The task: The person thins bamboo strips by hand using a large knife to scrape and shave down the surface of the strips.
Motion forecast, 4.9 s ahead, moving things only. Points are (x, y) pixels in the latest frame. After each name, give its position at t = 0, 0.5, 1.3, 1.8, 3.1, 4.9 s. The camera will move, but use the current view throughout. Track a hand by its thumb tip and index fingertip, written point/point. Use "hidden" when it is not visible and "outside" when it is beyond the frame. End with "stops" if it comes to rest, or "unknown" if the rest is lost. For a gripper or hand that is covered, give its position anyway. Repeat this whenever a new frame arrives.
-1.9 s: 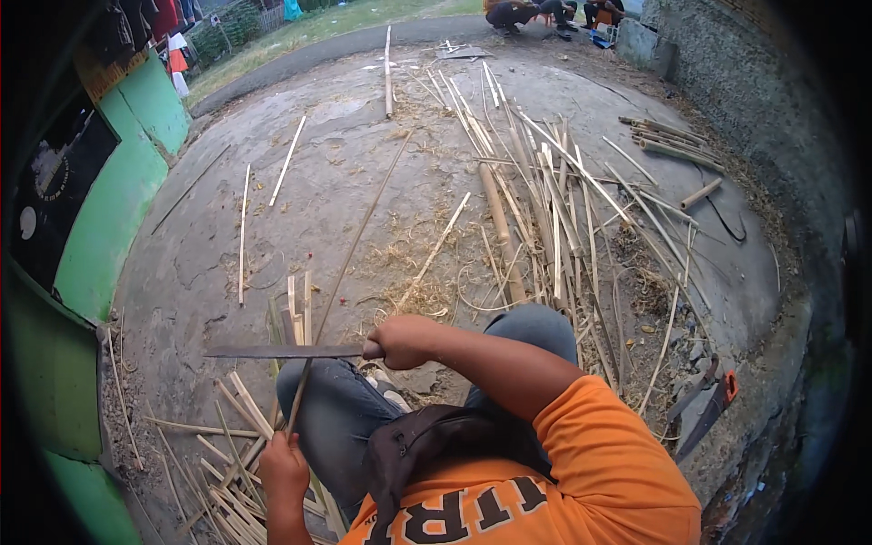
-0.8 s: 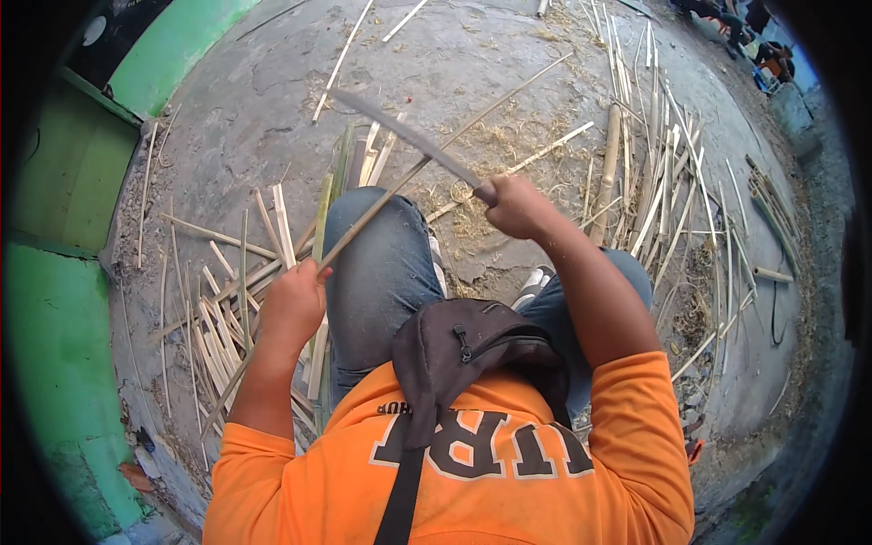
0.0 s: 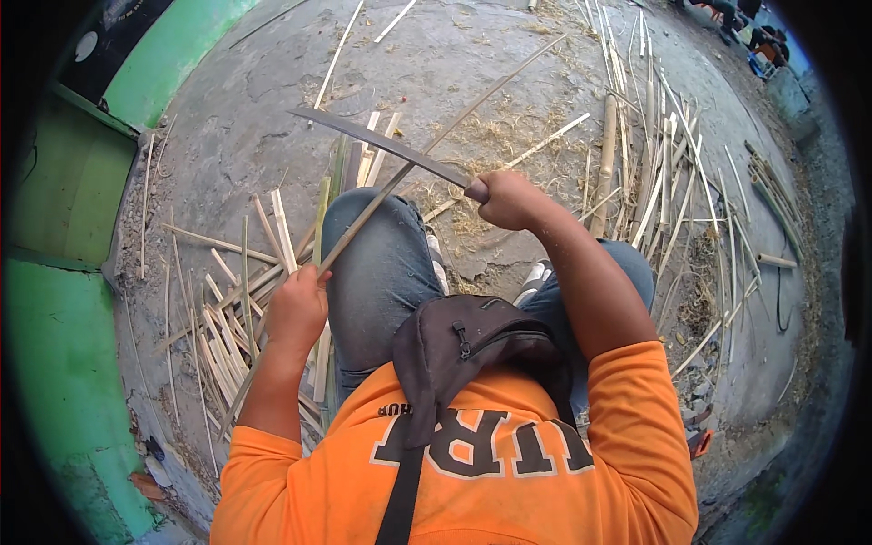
large knife with wooden handle: (402, 151) (382, 173) (375, 169) (376, 170) (398, 147) (367, 192)
wide brownish bamboo strip: (379, 199) (382, 197) (383, 190) (382, 189) (390, 181) (384, 168)
right hand: (486, 202)/(477, 198) (488, 209)/(478, 204) (453, 206)/(472, 195) (448, 209)/(470, 198) (466, 186)/(487, 179) (443, 211)/(468, 200)

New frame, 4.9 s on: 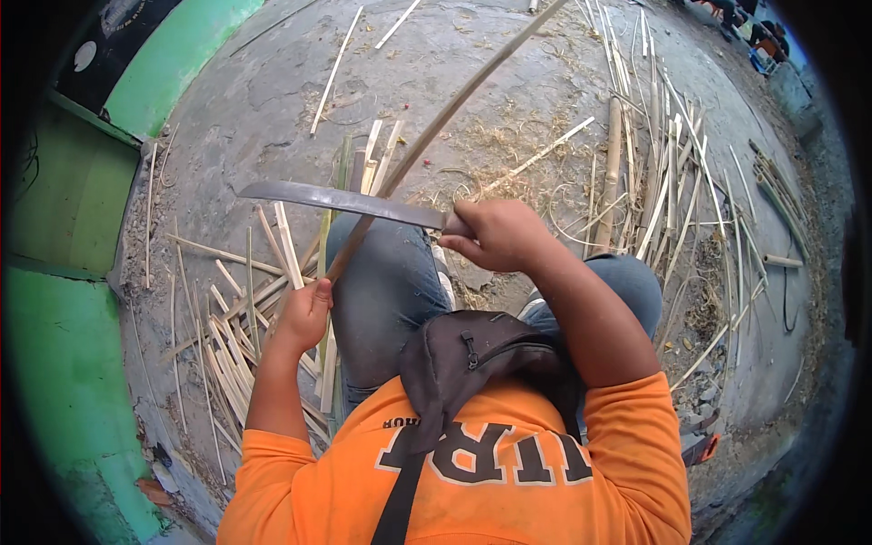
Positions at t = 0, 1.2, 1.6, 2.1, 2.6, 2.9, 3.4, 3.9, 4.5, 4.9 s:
large knife with wooden handle: (375, 207) (417, 126) (406, 196) (419, 167) (410, 182) (407, 175) (409, 175) (389, 198) (395, 180) (384, 199)
wide brownish bamboo strip: (392, 181) (402, 160) (421, 206) (442, 180) (423, 208) (424, 199) (420, 204) (417, 199) (418, 188) (412, 189)
left hand: (329, 274)/(327, 300) (325, 279)/(329, 304) (320, 300)/(332, 332) (329, 300)/(333, 325) (343, 308)/(320, 311) (346, 303)/(321, 311) (348, 305)/(324, 315) (346, 306)/(326, 318) (349, 303)/(330, 316) (350, 303)/(333, 314)
right hand: (453, 227)/(478, 215) (480, 196)/(504, 186) (488, 226)/(503, 211) (489, 209)/(510, 201) (487, 213)/(510, 211) (478, 211)/(503, 202) (480, 221)/(507, 210) (478, 226)/(500, 212) (476, 216)/(500, 201) (470, 228)/(495, 207)

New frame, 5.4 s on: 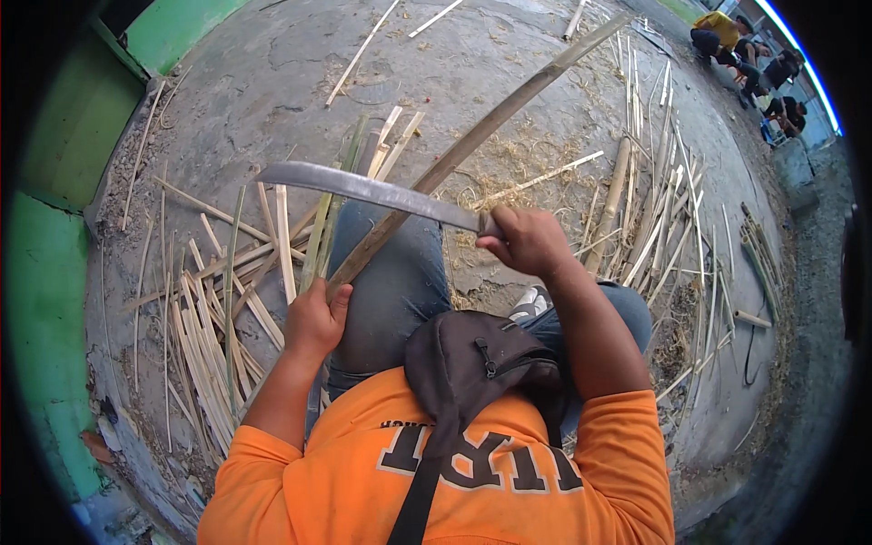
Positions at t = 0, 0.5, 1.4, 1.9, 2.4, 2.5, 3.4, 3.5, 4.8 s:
large knife with wooden handle: (392, 196) (457, 137) (509, 101) (427, 169) (448, 148) (440, 148) (450, 146) (427, 157) (423, 152)
wide brownish bamboo strip: (420, 191) (415, 197) (370, 187) (381, 217) (391, 205) (389, 206) (383, 213) (377, 215) (410, 189)
left hand: (353, 283)/(327, 294) (349, 283)/(321, 295) (316, 265)/(297, 279) (342, 271)/(304, 279) (345, 267)/(309, 274) (343, 265)/(306, 276) (337, 258)/(297, 268) (337, 259)/(297, 268) (332, 251)/(301, 265)
right hand: (481, 235)/(506, 219) (513, 195)/(529, 195) (547, 186)/(554, 196) (495, 216)/(520, 217) (500, 207)/(522, 209) (493, 208)/(514, 210) (500, 204)/(516, 209) (494, 210)/(512, 211) (488, 208)/(507, 207)

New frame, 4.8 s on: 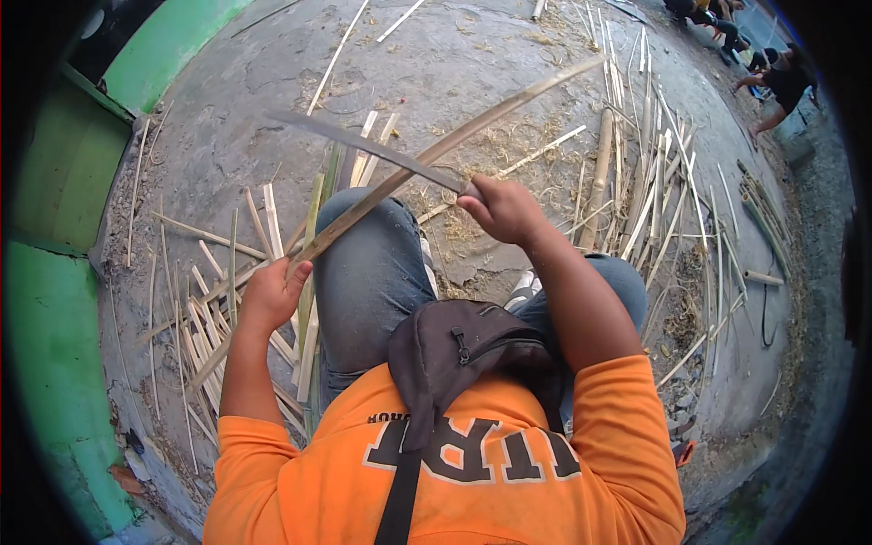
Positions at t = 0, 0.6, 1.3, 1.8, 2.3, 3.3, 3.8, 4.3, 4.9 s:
large knife with wooden handle: (388, 154) (386, 153) (430, 109) (469, 98) (551, 87) (627, 79) (652, 86) (672, 93) (686, 129)
wide brownish bamboo strip: (381, 191) (381, 184) (382, 181) (387, 178) (394, 168) (276, 290) (286, 270) (293, 271) (302, 252)
left hand: (313, 260)/(289, 278) (315, 261)/(300, 281) (317, 256)/(303, 278) (312, 256)/(299, 276) (313, 255)/(303, 277) (262, 383)/(255, 389) (304, 379)/(287, 381) (313, 346)/(288, 348) (352, 345)/(306, 326)
right hand: (459, 198)/(480, 194) (450, 208)/(475, 198) (472, 176)/(493, 179) (496, 156)/(514, 162) (555, 130)/(554, 150) (631, 129)/(602, 143) (645, 136)/(620, 148) (676, 146)/(649, 163) (694, 186)/(664, 201)

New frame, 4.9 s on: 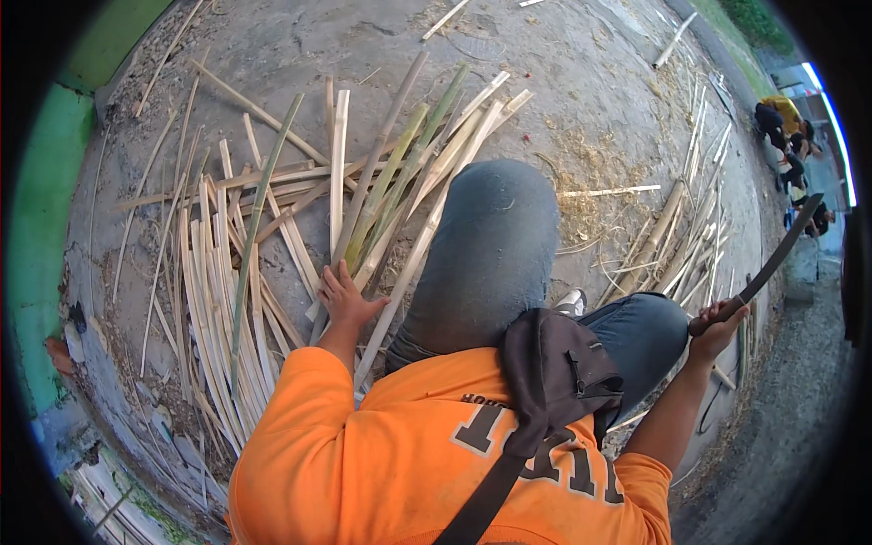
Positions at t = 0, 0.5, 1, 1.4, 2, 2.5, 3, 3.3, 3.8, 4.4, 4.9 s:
large knife with wooden handle: (766, 270) (689, 326) (605, 362) (641, 319) (675, 280) (678, 286) (669, 276) (664, 294) (709, 338) (790, 277) (784, 189)
wide brownish bamboo strip: (368, 174) (591, 210) stops
pale bamboo strip with green skin: hidden (675, 284) (675, 284) (675, 284) (675, 284) (675, 284) (675, 284) (675, 297) (711, 336) (789, 283) (789, 191)
left hand: (389, 296)/(343, 259) (355, 287)/(324, 257) (320, 248)/(277, 231) (314, 249)/(298, 236) (279, 264)/(270, 258) (281, 271)/(270, 269) (283, 271)/(276, 271) (279, 262)/(276, 262) (324, 251)/(322, 247) (694, 187)/(679, 181) (719, 238)/(714, 230)
right hand: (750, 309)/(726, 304) (651, 353)/(650, 359) (578, 377)/(576, 384) (614, 332)/(611, 339) (650, 295)/(651, 304) (654, 298)/(652, 303) (639, 291)/(641, 294) (630, 307)/(632, 310) (669, 348)/(670, 350) (728, 308)/(729, 309) (707, 255)/(718, 233)

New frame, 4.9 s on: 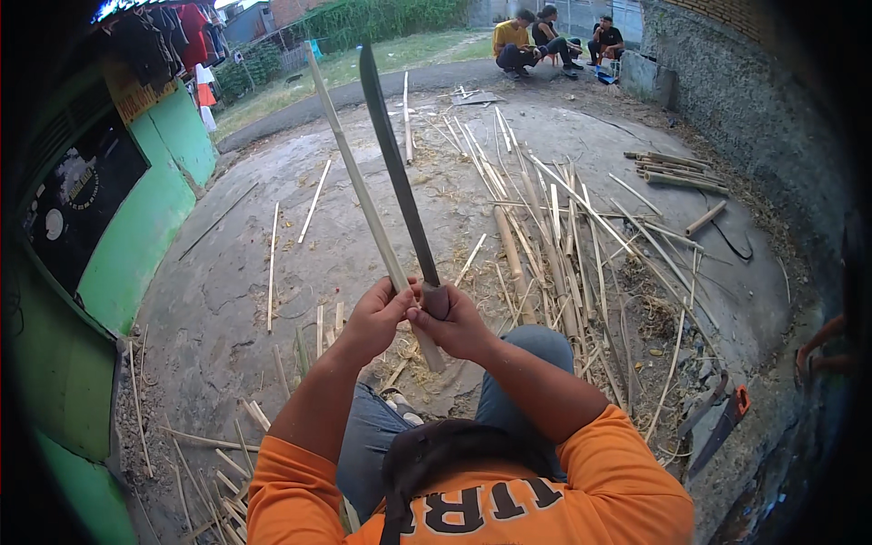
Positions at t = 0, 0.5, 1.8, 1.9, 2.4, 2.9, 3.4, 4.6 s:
large knife with wooden handle: (402, 184) (413, 209) (330, 323) (321, 357) (318, 369) (325, 363) (328, 339) (323, 350)
pale bamboo strip with green skin: (368, 207) (281, 274) (329, 374) (327, 375) (330, 381) (330, 379) (332, 375) (335, 370)
left hand: (410, 288)/(419, 279) (279, 360)/(278, 366) (321, 459)/(321, 474) (321, 459)/(320, 475) (319, 461)/(314, 475) stops
right hand: (414, 310)/(413, 284) (438, 288)/(449, 289) (379, 352)/(399, 344) (375, 368)/(392, 359) (377, 369)/(394, 360) (379, 368)/(397, 355) (381, 353)/(399, 343) (379, 358)/(396, 345)

